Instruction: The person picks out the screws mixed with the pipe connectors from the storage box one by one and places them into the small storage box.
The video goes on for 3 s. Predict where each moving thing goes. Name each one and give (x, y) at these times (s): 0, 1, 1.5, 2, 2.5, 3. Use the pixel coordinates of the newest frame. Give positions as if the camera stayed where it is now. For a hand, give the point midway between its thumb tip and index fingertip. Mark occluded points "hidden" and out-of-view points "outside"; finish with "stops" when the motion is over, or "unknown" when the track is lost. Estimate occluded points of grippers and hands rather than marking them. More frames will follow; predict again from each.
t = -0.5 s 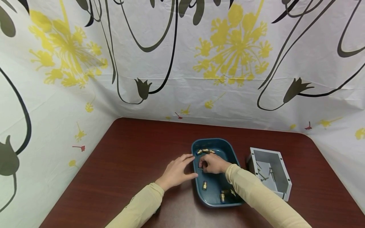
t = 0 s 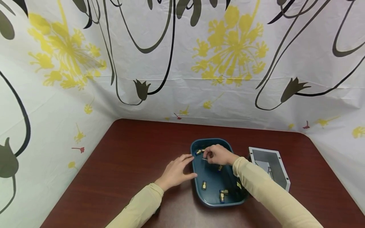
small silver screw: (205, 159) (230, 148) (246, 149) (259, 153) hidden hidden
right hand: (210, 159) (235, 149) (251, 150) (264, 153) stops

